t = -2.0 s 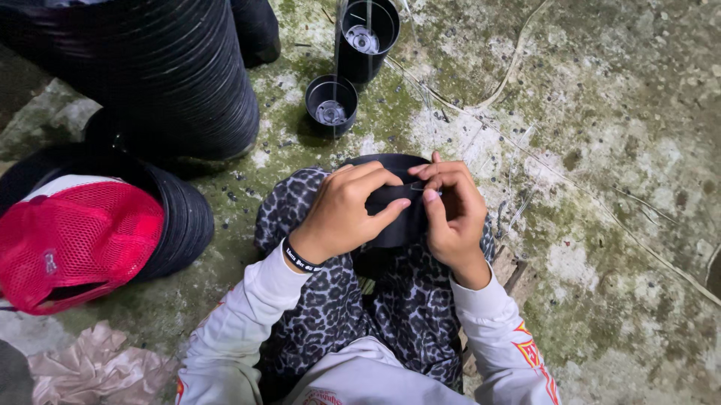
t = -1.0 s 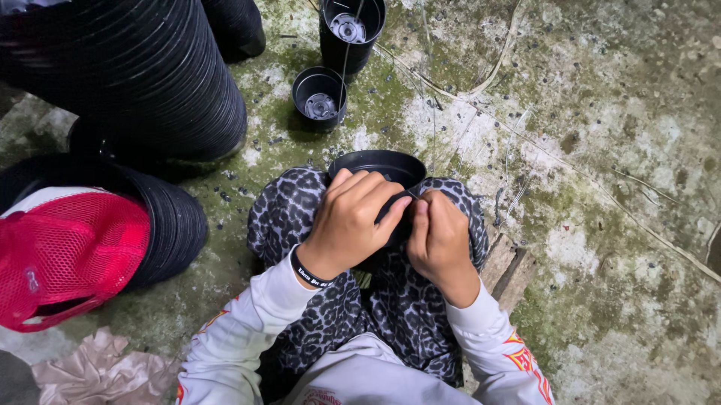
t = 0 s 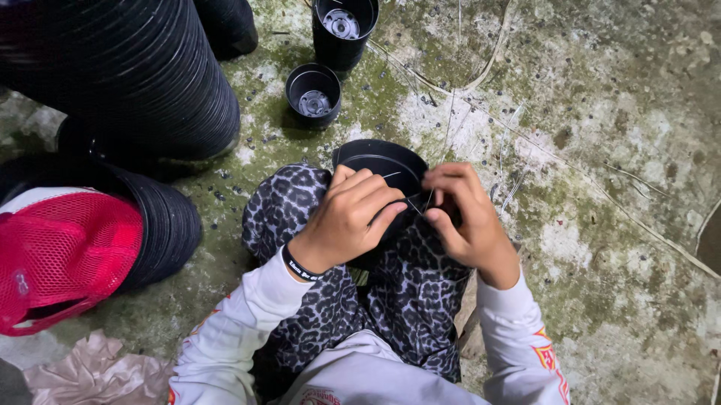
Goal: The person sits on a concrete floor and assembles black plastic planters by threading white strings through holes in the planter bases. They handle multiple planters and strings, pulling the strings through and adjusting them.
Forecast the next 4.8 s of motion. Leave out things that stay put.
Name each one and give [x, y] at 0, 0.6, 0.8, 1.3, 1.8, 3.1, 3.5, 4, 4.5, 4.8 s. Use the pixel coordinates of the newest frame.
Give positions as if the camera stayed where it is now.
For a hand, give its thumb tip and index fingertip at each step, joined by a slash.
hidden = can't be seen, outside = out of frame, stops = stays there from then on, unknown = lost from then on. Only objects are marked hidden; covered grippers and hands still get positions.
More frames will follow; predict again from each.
thin white hanger string: [451, 118] [454, 118] [454, 118] [448, 117] [397, 123] [412, 111] [408, 111] [424, 111] [419, 113] [408, 117]
left hand: [403, 207]/[398, 200] [403, 210]/[397, 203] [403, 213]/[396, 207] [395, 211]/[389, 208] [388, 219]/[380, 210] [392, 213]/[389, 209] [391, 211]/[388, 203] [394, 213]/[388, 210] [389, 219]/[398, 213] [385, 214]/[390, 206]
right hand: [429, 206]/[429, 188] [416, 212]/[415, 198] [414, 206]/[418, 201] [407, 211]/[409, 202] [390, 215]/[399, 210] stops

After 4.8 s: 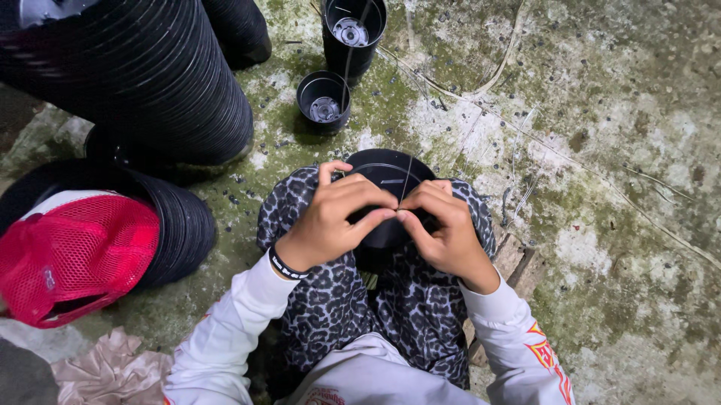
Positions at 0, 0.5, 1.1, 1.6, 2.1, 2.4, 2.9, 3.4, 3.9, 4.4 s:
small black plastic planter: [389, 194] [389, 191] [388, 193] [391, 182] [389, 188] [388, 193] [392, 189] [392, 187] [393, 186] [418, 156]
thin white hanger string: [415, 118] [409, 115] [403, 103] [365, 103] [342, 102] [367, 109] [373, 115] [382, 114] [384, 108] [373, 66]
left hand: [390, 214]/[395, 205] [395, 221]/[395, 217] [395, 195]/[385, 194] [385, 197]/[380, 193] [382, 208]/[383, 203] [384, 218]/[386, 199] [383, 209]/[379, 205] [381, 216]/[379, 213] [381, 214]/[378, 211] [391, 172]/[390, 161]
right hand: [399, 214]/[405, 213] [402, 220]/[406, 216] [396, 211]/[407, 198] [388, 214]/[393, 205] [386, 219]/[398, 209] [387, 223]/[401, 214] [385, 220]/[399, 211] [384, 224]/[398, 213] [384, 222]/[397, 213] [394, 185]/[408, 170]

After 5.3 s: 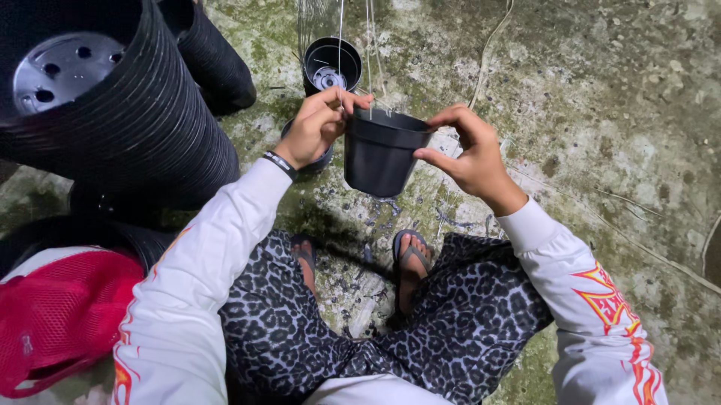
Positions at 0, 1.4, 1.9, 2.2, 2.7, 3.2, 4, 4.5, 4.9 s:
small black plastic planter: [384, 152] [333, 149] [307, 147] [301, 148] [305, 147] [316, 128] [345, 150] [338, 190] [331, 205]
thin white hanger string: [371, 56] [327, 61] [326, 64] [320, 68] [322, 67] [311, 71] [339, 99] [317, 111] [312, 121]
left hand: [338, 113]/[343, 111] [327, 92]/[339, 95] [322, 95]/[333, 92] [324, 105]/[330, 90] [320, 113]/[331, 91] [319, 100]/[324, 84] [341, 105]/[348, 90] [282, 62]/[298, 51] [274, 64]/[295, 81]
right hand: [417, 157]/[429, 126] [387, 184]/[386, 173] [385, 179]/[380, 172] [392, 177]/[381, 172] [391, 177]/[382, 173] [382, 169]/[385, 156] [378, 185]/[376, 177] [385, 220]/[364, 213] [368, 240]/[357, 223]

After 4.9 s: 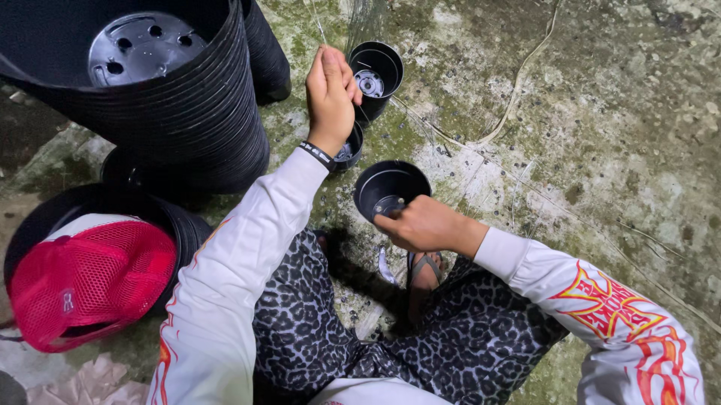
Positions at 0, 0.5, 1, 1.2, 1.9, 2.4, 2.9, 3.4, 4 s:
small black plastic planter: [391, 194] [390, 197] [382, 214] [385, 212] [392, 213] [424, 82] [383, 57] [379, 57] [375, 69]
thin white hanger string: [354, 113] [359, 120] [364, 127] [367, 127] [378, 123] [373, 41] hidden hidden hidden
left hand: [327, 52]/[343, 71] [334, 51]/[350, 69] [334, 46]/[352, 69] [339, 37]/[356, 61] [349, 34]/[366, 57] [356, 52]/[359, 29] [348, 49]/[351, 37] [367, 63]/[367, 49] [376, 85]/[369, 76]
right hand: [390, 237]/[381, 219] [397, 236]/[378, 219] [384, 247]/[377, 232] [389, 248]/[374, 230] [399, 245]/[383, 227] [421, 119]/[413, 108] [370, 86]/[375, 78] [360, 95]/[368, 83] [434, 208]/[446, 191]

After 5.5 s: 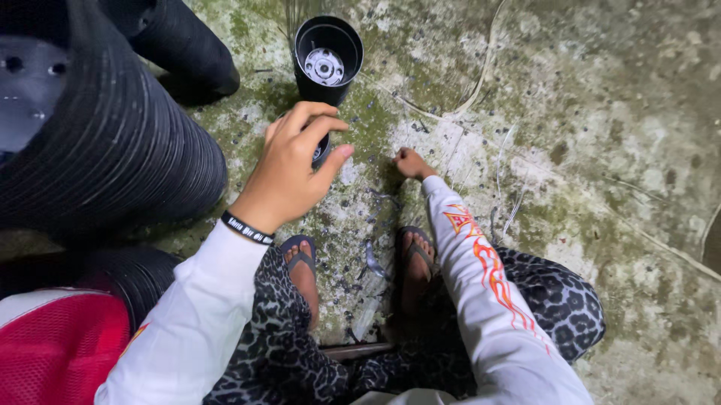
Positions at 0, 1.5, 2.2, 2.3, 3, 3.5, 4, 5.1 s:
thin white hanger string: [402, 149] [401, 145] [351, 132] [356, 133] [355, 142] [344, 149] [384, 35] [369, 22]
left hand: [346, 152]/[343, 130] [379, 159]/[378, 145] [348, 144]/[344, 138] [350, 145]/[345, 137] [349, 138]/[346, 132] [330, 119]/[325, 118] [346, 142]/[346, 140] [342, 134]/[348, 98]
right hand: [392, 154]/[390, 155] [393, 105]/[390, 112] [353, 132]/[362, 131] [355, 135]/[365, 135] [356, 158]/[359, 148] [355, 209]/[355, 211] [364, 142]/[361, 155] [371, 129]/[367, 142]

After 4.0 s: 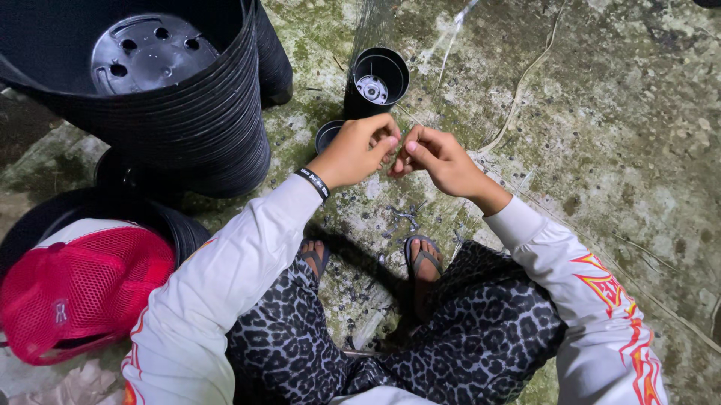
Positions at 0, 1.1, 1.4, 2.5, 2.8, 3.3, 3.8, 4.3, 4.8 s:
thin white hanger string: [442, 62] [432, 51] [425, 57] [473, 89] [473, 89] [474, 85] [450, 82] [434, 82] [441, 86]
left hand: [395, 141]/[395, 139] [392, 134]/[402, 107] [384, 138]/[399, 115] [392, 160]/[398, 151] [386, 156]/[391, 149] [394, 171]/[399, 154] [403, 180]/[396, 175] [404, 187]/[392, 171] [397, 165]/[390, 160]
right hand: [411, 142]/[405, 154] [419, 132]/[412, 144] [420, 132]/[413, 144] [423, 133]/[424, 133] [423, 133]/[425, 136] [420, 135]/[423, 135] [419, 142]/[418, 139] [408, 151]/[409, 148] [418, 140]/[417, 150]

